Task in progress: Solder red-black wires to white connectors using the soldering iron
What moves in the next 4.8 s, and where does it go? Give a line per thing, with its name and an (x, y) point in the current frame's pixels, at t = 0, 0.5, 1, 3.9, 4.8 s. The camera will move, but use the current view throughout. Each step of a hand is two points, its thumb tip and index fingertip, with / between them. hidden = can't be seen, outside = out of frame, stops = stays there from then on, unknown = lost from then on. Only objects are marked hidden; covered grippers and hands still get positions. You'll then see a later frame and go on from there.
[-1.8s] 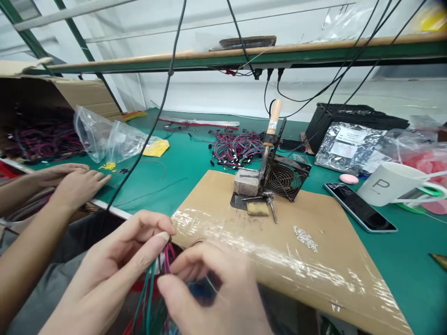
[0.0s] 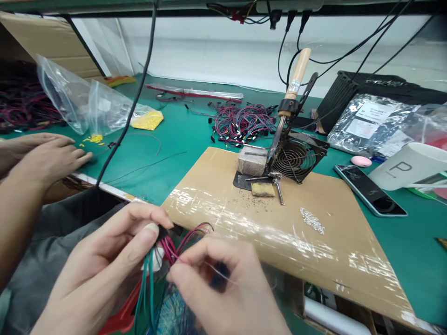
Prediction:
wire harness with red, black and green wires and black connectors: (161, 256) (162, 256) (163, 257) (178, 161) (165, 174)
thin silver solder wire: (220, 274) (242, 268) (235, 285) hidden hidden
left hand: (156, 227)/(159, 222) (151, 229)/(158, 221) (162, 228)/(168, 207) (214, 207)/(234, 192) (165, 191)/(170, 196)
right hand: (176, 272)/(167, 284) (190, 255)/(202, 263) (195, 264)/(188, 278) unknown

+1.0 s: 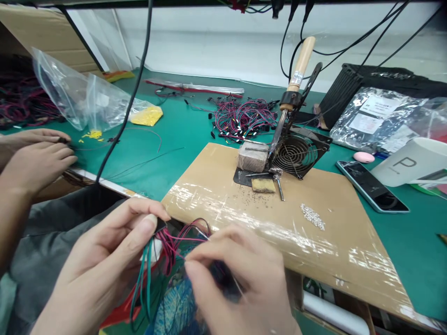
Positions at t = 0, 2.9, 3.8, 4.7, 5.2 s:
wire harness with red, black and green wires and black connectors: (162, 251) (177, 155) (164, 169) (155, 163) (159, 155)
left hand: (161, 222)/(167, 202) (214, 202)/(233, 187) (164, 186)/(169, 192) unknown

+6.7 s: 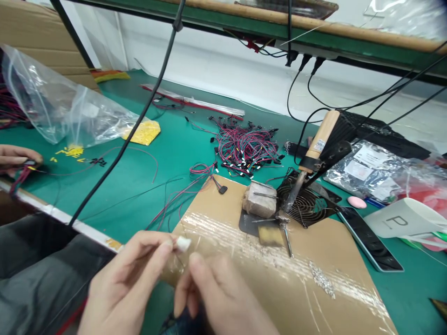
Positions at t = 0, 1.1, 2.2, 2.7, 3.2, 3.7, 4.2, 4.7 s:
wire harness with red, black and green wires and black connectors: (166, 216) (165, 211) (159, 214) (160, 215) (160, 216) (157, 217) stops
thin silver solder wire: hidden (192, 223) (207, 250) (203, 244) (210, 231) (201, 246) (199, 249) (200, 245)
right hand: (194, 247)/(178, 313) (186, 225)/(164, 238) (171, 236)/(161, 244) (165, 236)/(163, 247) (186, 217)/(179, 231) (163, 238)/(158, 253) (162, 241)/(158, 255) (164, 234)/(164, 250)

